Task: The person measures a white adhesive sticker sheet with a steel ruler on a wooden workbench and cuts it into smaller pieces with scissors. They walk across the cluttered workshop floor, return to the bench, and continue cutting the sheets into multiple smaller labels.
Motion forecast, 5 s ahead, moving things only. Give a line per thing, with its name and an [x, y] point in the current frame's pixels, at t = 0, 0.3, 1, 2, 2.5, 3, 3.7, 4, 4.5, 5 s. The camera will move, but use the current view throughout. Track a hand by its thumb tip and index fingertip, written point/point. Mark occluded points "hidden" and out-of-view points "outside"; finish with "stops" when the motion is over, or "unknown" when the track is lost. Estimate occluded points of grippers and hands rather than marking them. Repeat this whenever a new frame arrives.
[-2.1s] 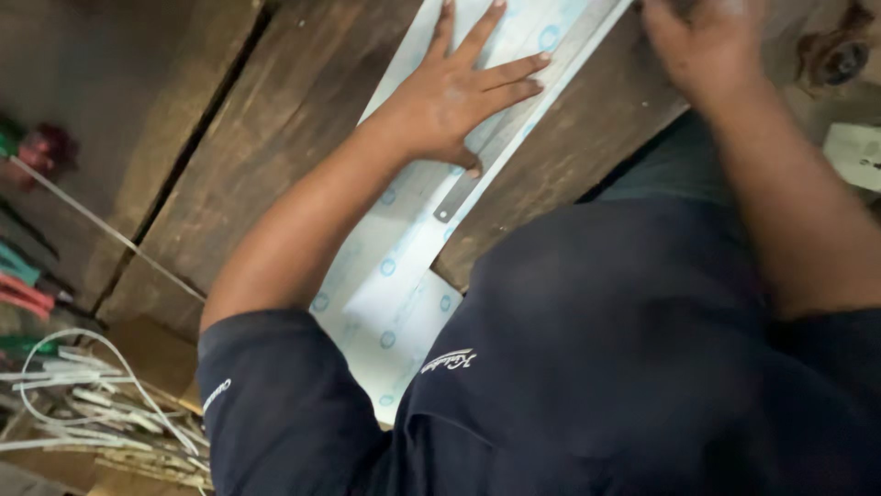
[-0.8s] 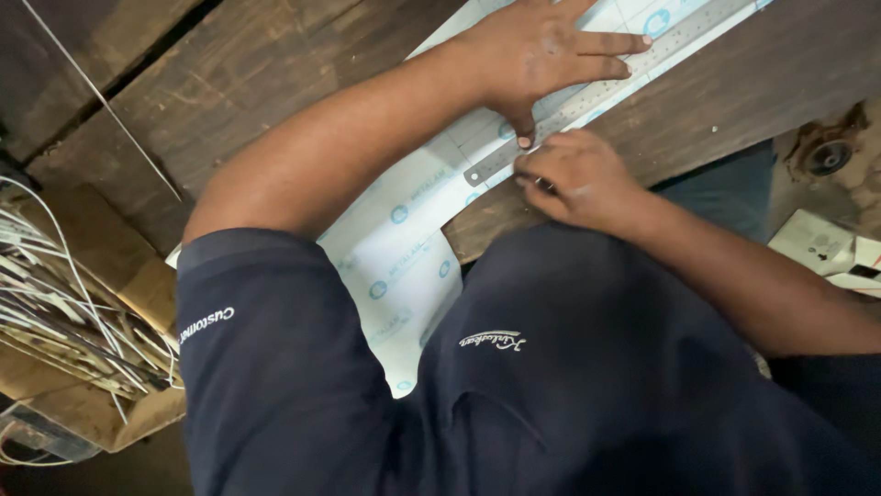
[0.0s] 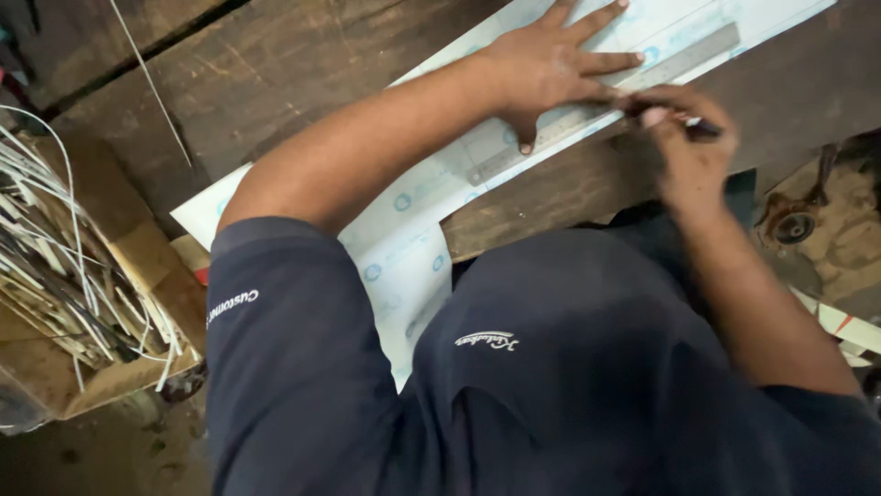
steel ruler: [606, 102] [594, 118] [673, 98] [560, 132] [541, 127] [530, 115] [547, 102] [532, 101] [506, 102] [472, 118]
red and black pencil: [677, 120] [835, 61] outside outside outside outside outside outside hidden hidden
black scissors: hidden outside outside outside outside outside outside outside outside [741, 151]
large white sheet with blue logos: [385, 234] [385, 234] [385, 234] [433, 271] [409, 255] [433, 233] [433, 233] [433, 233] [443, 241] [416, 251]
left hand: [517, 147]/[615, 98] [505, 166]/[566, 133] [581, 163]/[567, 150] [584, 190]/[560, 133] [569, 179]/[537, 111] [557, 165]/[528, 107] [577, 118]/[548, 101] [547, 125]/[539, 98] [562, 182]/[510, 98] [541, 190]/[487, 103]
right hand: [654, 117]/[645, 103] [802, 67]/[802, 44] outside outside outside outside outside outside outside [812, 224]/[782, 209]

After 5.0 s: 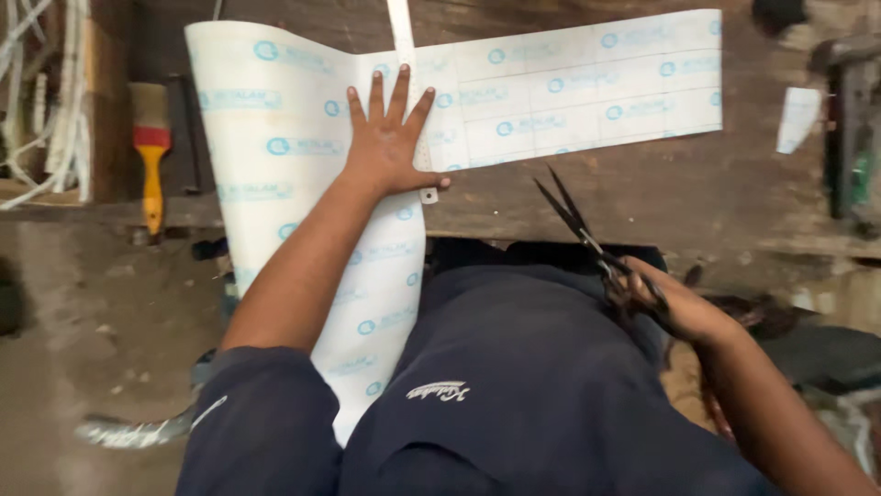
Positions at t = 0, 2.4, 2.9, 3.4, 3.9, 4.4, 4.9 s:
steel ruler: [413, 91] [367, 230] stops
black scissors: [595, 248] [512, 188] [512, 190] [510, 191] [504, 195] [503, 201] [503, 185]
large white sheet with blue logos: [310, 186] hidden hidden [324, 232] stops
right hand: [631, 279]/[614, 278] [511, 231]/[509, 241] [510, 234]/[510, 247] [503, 236]/[507, 250] [496, 238]/[502, 253] [491, 241]/[504, 254] [490, 221]/[500, 239]

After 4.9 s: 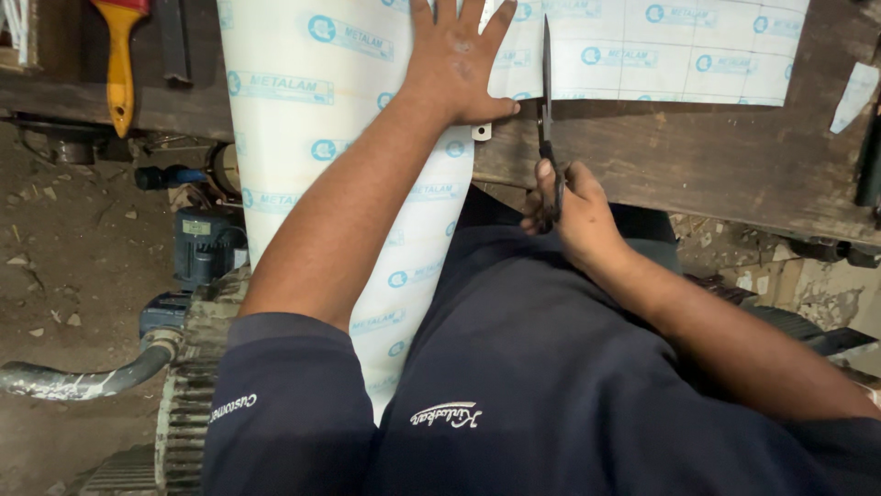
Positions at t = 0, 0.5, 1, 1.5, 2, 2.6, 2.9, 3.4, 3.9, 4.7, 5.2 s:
black scissors: [545, 124] [547, 118] [540, 128] [545, 96] [545, 86] [547, 87] [547, 90] [550, 61] [547, 58] [555, 40] [555, 27]
right hand: [543, 161]/[544, 186] [541, 161]/[543, 181] [532, 171]/[539, 186] [542, 127]/[543, 156] [538, 124]/[539, 146] [535, 134]/[543, 151] [536, 130]/[544, 151] [540, 92]/[541, 119] [532, 102]/[541, 123] [541, 71]/[545, 97] [544, 65]/[549, 89]

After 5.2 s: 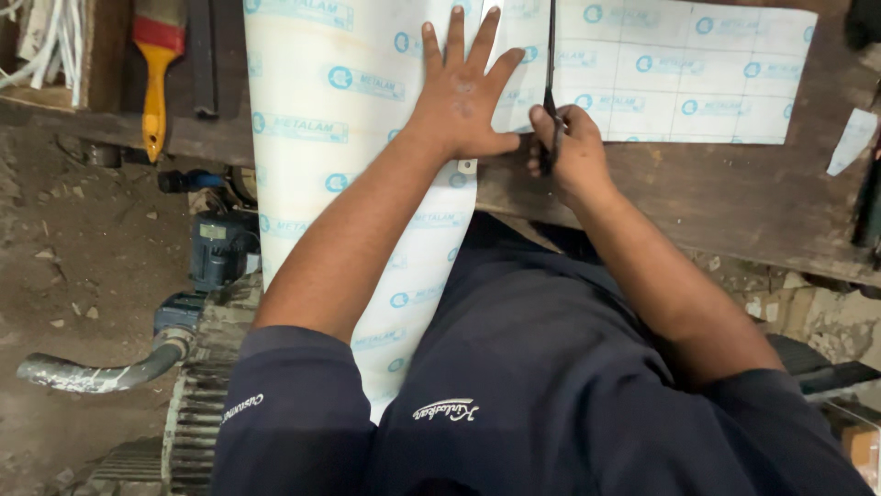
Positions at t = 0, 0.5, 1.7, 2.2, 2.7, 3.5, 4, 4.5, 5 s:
steel ruler: [475, 30] [521, 17] [711, 43] [660, 92] stops
black scissors: [551, 72] [776, 130] [819, 141] stops
large white sheet with blue logos: [347, 172] [381, 134] [388, 227] [376, 210] [436, 212] [456, 234] [462, 261] outside outside
left hand: [512, 143]/[515, 52] [524, 96]/[532, 25] [415, 299]/[320, 324] [350, 254]/[265, 230] [414, 265]/[312, 234] [452, 272]/[350, 255] [460, 352]/[335, 369] outside outside
right hand: [539, 107]/[544, 126] [735, 177]/[768, 175] [638, 90]/[626, 50] [527, 123]/[504, 89] outside outside outside outside [857, 408]/[839, 390]

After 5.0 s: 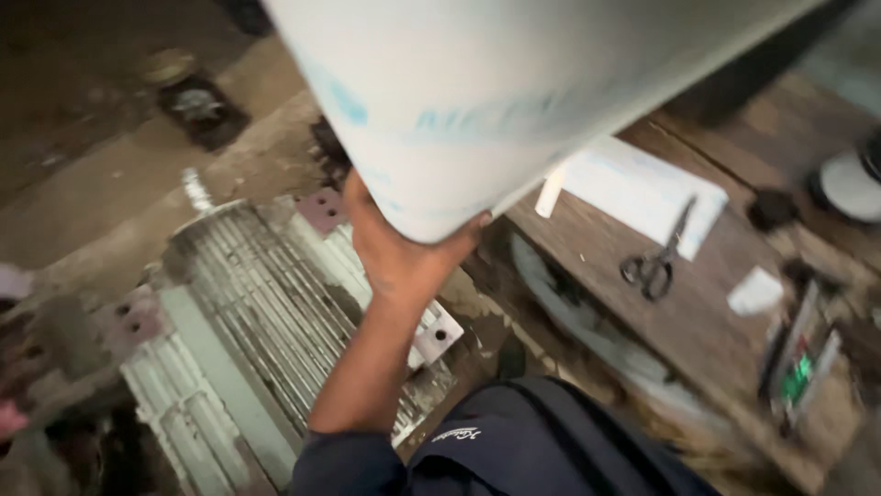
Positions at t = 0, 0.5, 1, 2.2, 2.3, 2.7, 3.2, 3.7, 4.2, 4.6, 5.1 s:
large white sheet with blue logos: [461, 103] [570, 386] outside outside outside outside outside outside outside outside outside
left hand: [475, 218]/[370, 163] outside/[504, 364] outside outside outside outside outside outside outside outside outside
right hand: [523, 246]/[513, 221] [480, 455]/[479, 430] outside outside outside outside outside outside outside outside outside

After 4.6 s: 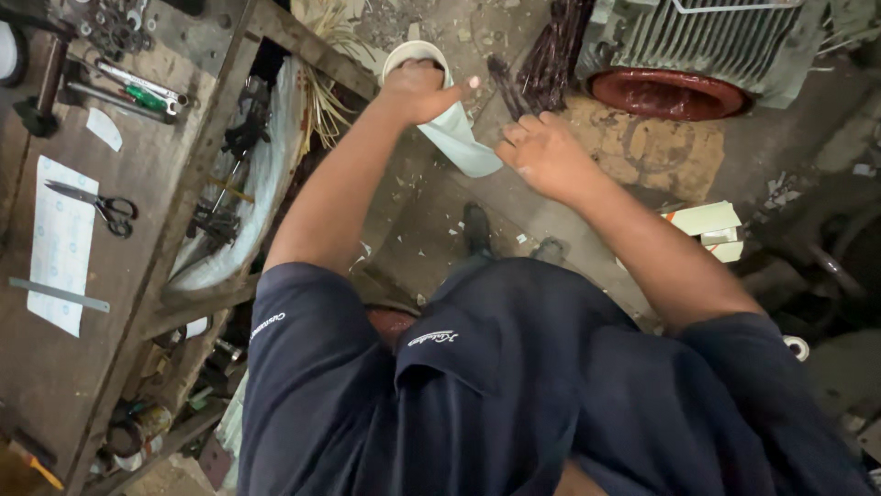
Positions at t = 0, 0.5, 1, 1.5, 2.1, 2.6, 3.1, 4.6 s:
large white sheet with blue logos: [447, 131] [451, 123] [446, 130] [454, 134] [448, 100] [476, 25] outside hidden
left hand: [482, 82]/[441, 79] [440, 106]/[428, 90] [462, 96]/[443, 97] [477, 100]/[439, 99] [450, 89]/[433, 82] [460, 13]/[428, 1] outside unknown
right hand: [514, 160]/[513, 156] [520, 144]/[513, 136] [487, 134]/[483, 128] [487, 108]/[479, 99] [436, 155]/[471, 69] [458, 92]/outside outside outside

